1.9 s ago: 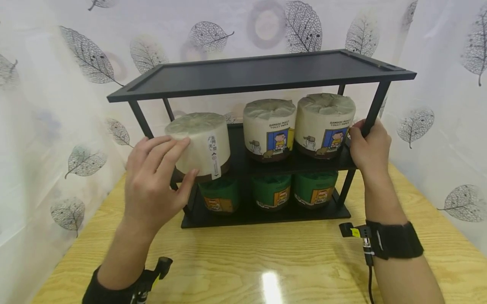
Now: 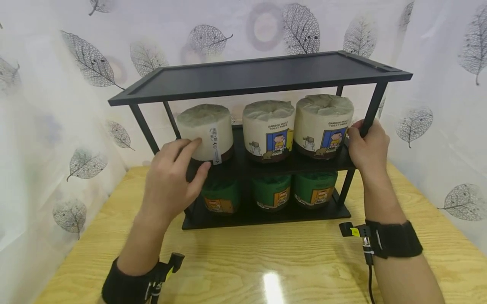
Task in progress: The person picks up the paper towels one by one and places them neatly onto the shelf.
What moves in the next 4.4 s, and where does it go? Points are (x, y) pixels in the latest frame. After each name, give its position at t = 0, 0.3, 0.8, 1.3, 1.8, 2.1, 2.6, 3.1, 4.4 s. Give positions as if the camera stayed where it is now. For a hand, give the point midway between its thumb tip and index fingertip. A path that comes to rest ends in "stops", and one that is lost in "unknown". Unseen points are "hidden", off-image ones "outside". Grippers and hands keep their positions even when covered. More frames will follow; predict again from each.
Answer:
left hand: (204, 152) (205, 132) (222, 133) (217, 133) (212, 132) (214, 135) (214, 132) (214, 132) (208, 131)

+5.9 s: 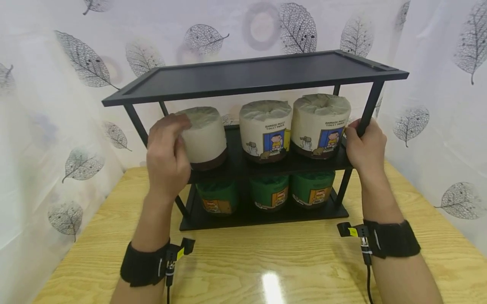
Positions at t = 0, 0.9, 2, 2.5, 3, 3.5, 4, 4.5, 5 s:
left hand: (182, 129) (206, 134) (197, 133) (211, 134) (205, 135) (196, 136) (207, 139) (198, 139) (192, 138)

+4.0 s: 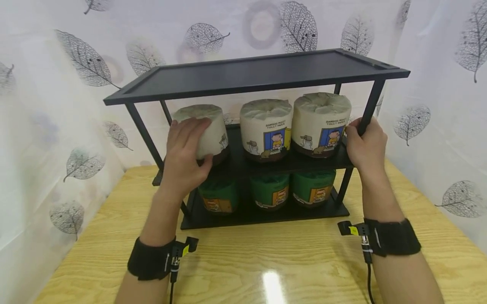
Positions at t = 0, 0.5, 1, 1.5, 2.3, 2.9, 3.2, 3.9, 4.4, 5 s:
left hand: (207, 138) (199, 138) (192, 137) (206, 135) (206, 135) (201, 136) (198, 136) (199, 135) (198, 134) (201, 137)

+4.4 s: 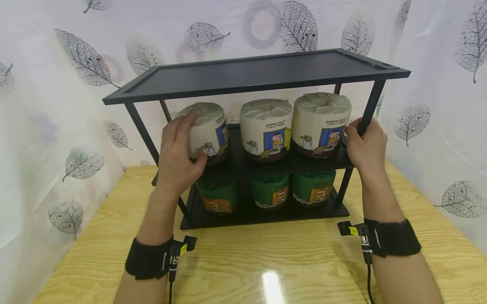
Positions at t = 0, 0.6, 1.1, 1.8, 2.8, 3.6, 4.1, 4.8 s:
left hand: (198, 134) (201, 137) (197, 137) (205, 134) (198, 135) (192, 136) stops

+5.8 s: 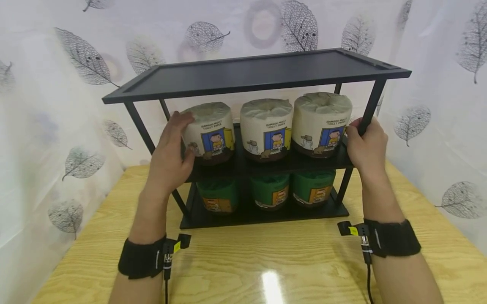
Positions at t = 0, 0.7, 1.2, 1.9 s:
left hand: (189, 132) (136, 132) (154, 127) (163, 145)

